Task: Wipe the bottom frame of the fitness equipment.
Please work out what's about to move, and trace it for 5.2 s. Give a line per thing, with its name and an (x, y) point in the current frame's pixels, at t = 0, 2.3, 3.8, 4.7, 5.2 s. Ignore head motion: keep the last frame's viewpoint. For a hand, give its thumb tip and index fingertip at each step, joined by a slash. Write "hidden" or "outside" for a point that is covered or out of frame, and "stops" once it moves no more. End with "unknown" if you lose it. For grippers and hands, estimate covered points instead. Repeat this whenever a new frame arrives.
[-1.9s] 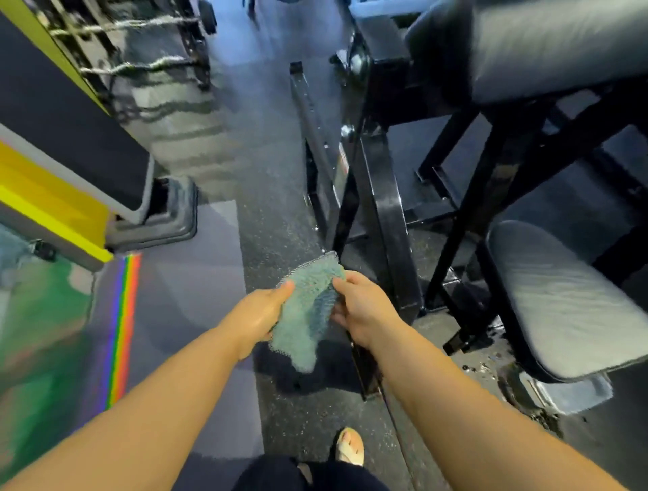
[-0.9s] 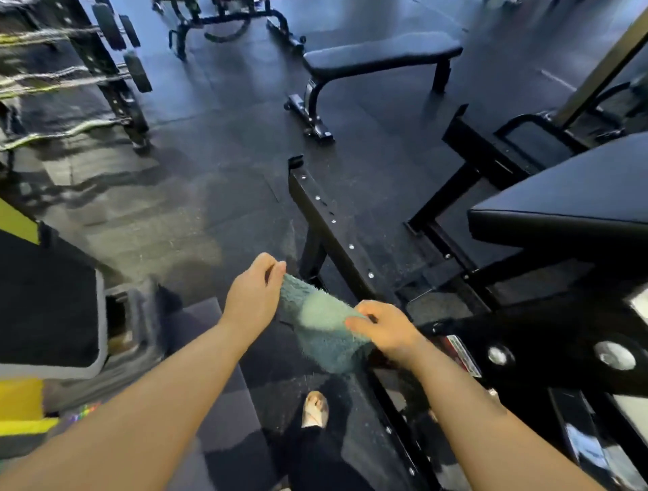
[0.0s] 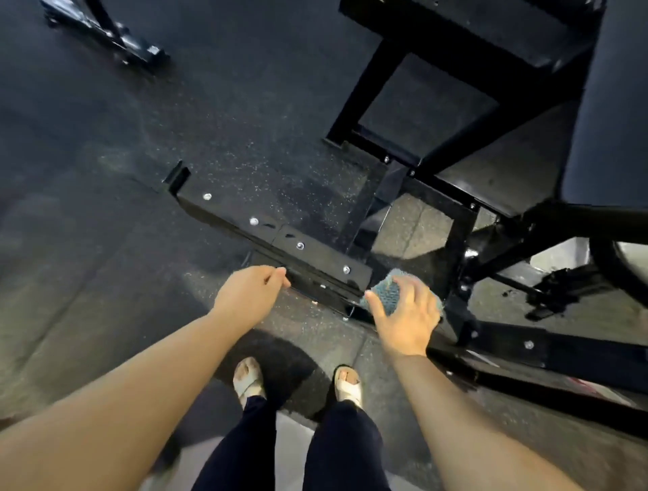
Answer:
teal cleaning cloth: (393, 292) (301, 235) (239, 204) (362, 283) (608, 388)
left hand: (280, 263)/(287, 281) (257, 194)/(264, 204) (242, 147)/(235, 147) (388, 281)/(372, 291) (559, 315)/(605, 342)
right hand: (363, 291)/(387, 282) (286, 277)/(288, 229) (248, 225)/(280, 216) (358, 283)/(386, 291) (569, 363)/(638, 422)

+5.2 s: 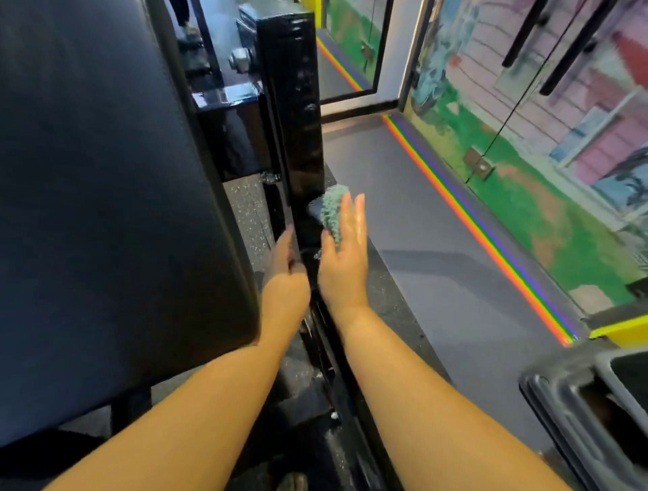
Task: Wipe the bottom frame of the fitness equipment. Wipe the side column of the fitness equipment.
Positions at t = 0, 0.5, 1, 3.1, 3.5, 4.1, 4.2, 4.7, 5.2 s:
teal cleaning cloth: (331, 209) (328, 272) (318, 162) hidden outside outside (353, 451) (353, 437) (341, 387)
left hand: (297, 255)/(290, 221) (286, 256)/(286, 234) (285, 235)/(293, 214) unknown
right hand: (327, 232)/(345, 189) (331, 254)/(327, 257) (304, 183)/(334, 136) unknown

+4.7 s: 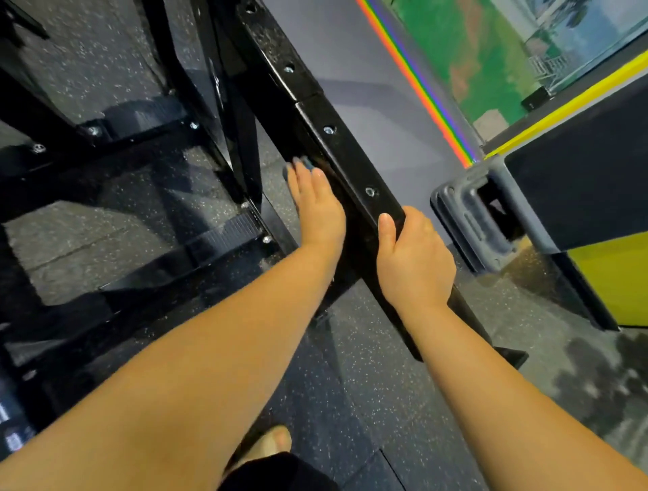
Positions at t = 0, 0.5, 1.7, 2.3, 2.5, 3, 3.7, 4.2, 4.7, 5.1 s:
teal cleaning cloth: (300, 167) (277, 122) (303, 183) (257, 83) (278, 77) (314, 148) (365, 271) (391, 292) (375, 275) (362, 286)
left hand: (313, 169)/(294, 155) (287, 138)/(266, 114) (309, 186)/(301, 148) (251, 80)/(226, 46) (272, 82)/(253, 48) (311, 152)/(301, 114) (367, 281)/(370, 260) (390, 288)/(393, 271) (376, 275)/(375, 254) (361, 276)/(346, 242)
right hand: (385, 213)/(398, 214) (386, 209)/(398, 218) (339, 129)/(355, 142) (341, 131)/(353, 145) (343, 127)/(352, 147) (348, 120)/(357, 144) (452, 252)/(428, 264) (458, 255)/(462, 239) (444, 260)/(446, 258) (415, 274)/(446, 256)

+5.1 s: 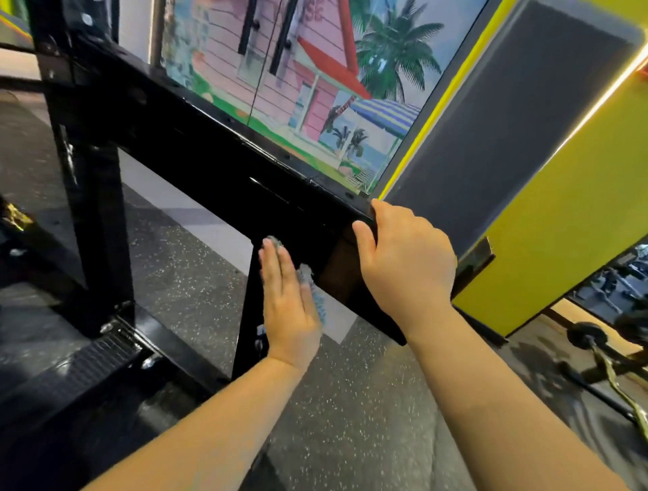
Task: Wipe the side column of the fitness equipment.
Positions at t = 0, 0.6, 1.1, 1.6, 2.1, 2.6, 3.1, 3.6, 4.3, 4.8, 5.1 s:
teal cleaning cloth: (308, 288) (279, 290) (274, 297) (266, 307) (263, 309) (255, 334) (254, 332) (260, 321) (278, 310) (294, 301) (279, 353)
left hand: (303, 274)/(273, 241) (277, 284)/(249, 255) (265, 293)/(246, 266) (261, 306)/(242, 280) (259, 310)/(239, 283) (271, 325)/(236, 291) (270, 323)/(247, 291) (277, 317)/(251, 287) unknown
right hand: (358, 220)/(375, 204) (316, 305)/(312, 265) (310, 315)/(289, 309) (296, 325)/(289, 306) (300, 328)/(292, 309) (293, 325)/(289, 310) stops

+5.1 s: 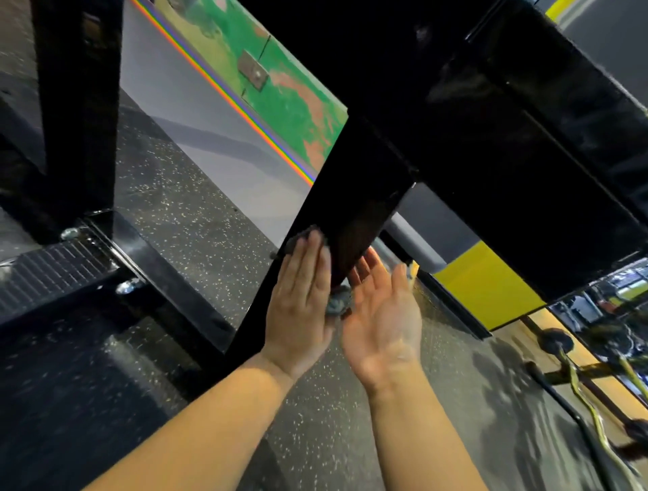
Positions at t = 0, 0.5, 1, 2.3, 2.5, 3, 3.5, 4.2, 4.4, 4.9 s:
teal cleaning cloth: (332, 291) (315, 278) (280, 339) (354, 306) (401, 271) (356, 259) (332, 293) (262, 384) (270, 375) (292, 346)
left hand: (335, 291)/(316, 240) (322, 269)/(288, 231) (271, 320)/(231, 308) (361, 253)/(349, 257) (316, 189)/(317, 183) (306, 177)/(333, 181) (284, 191)/(309, 189) (244, 286)/(264, 293) (243, 282)/(262, 288) (251, 281)/(271, 294)
right hand: (393, 259)/(354, 239) (389, 267)/(359, 243) (348, 292)/(331, 278) (356, 284)/(353, 280) (423, 248)/(429, 237) (361, 258)/(363, 234) (338, 293)/(355, 278) (264, 385)/(272, 374) (269, 355)/(256, 358) (292, 348)/(298, 340)

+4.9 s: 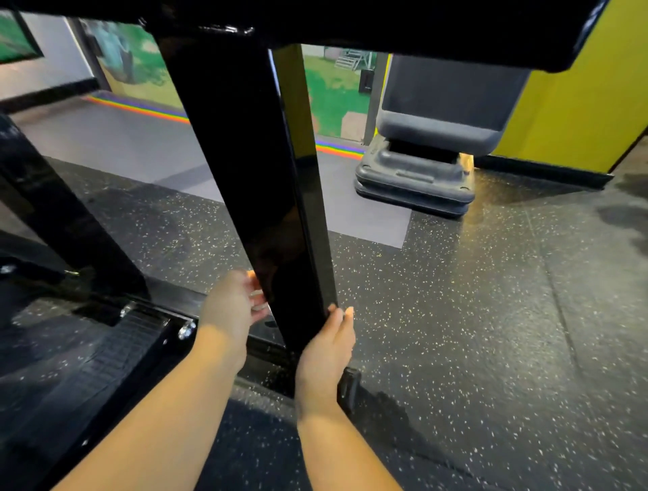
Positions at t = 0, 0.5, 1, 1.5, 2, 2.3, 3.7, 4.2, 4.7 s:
teal cleaning cloth: (339, 311) (331, 263) (300, 188) (169, 37) (217, 137) hidden (314, 399) (290, 387) (266, 375)
left hand: (249, 273)/(271, 275) (238, 227)/(262, 228) (194, 160)/(232, 171) (202, 154)/(232, 168) (222, 226)/(237, 239) (226, 254)/(256, 256) (227, 331)/(243, 325) (228, 330)/(243, 322) (163, 325)/(181, 312)
right hand: (339, 312)/(348, 301) (336, 263)/(341, 241) (281, 199)/(306, 145) (170, 30)/outside (228, 148)/(207, 144) (246, 238)/(205, 194) (321, 402)/(309, 400) unknown

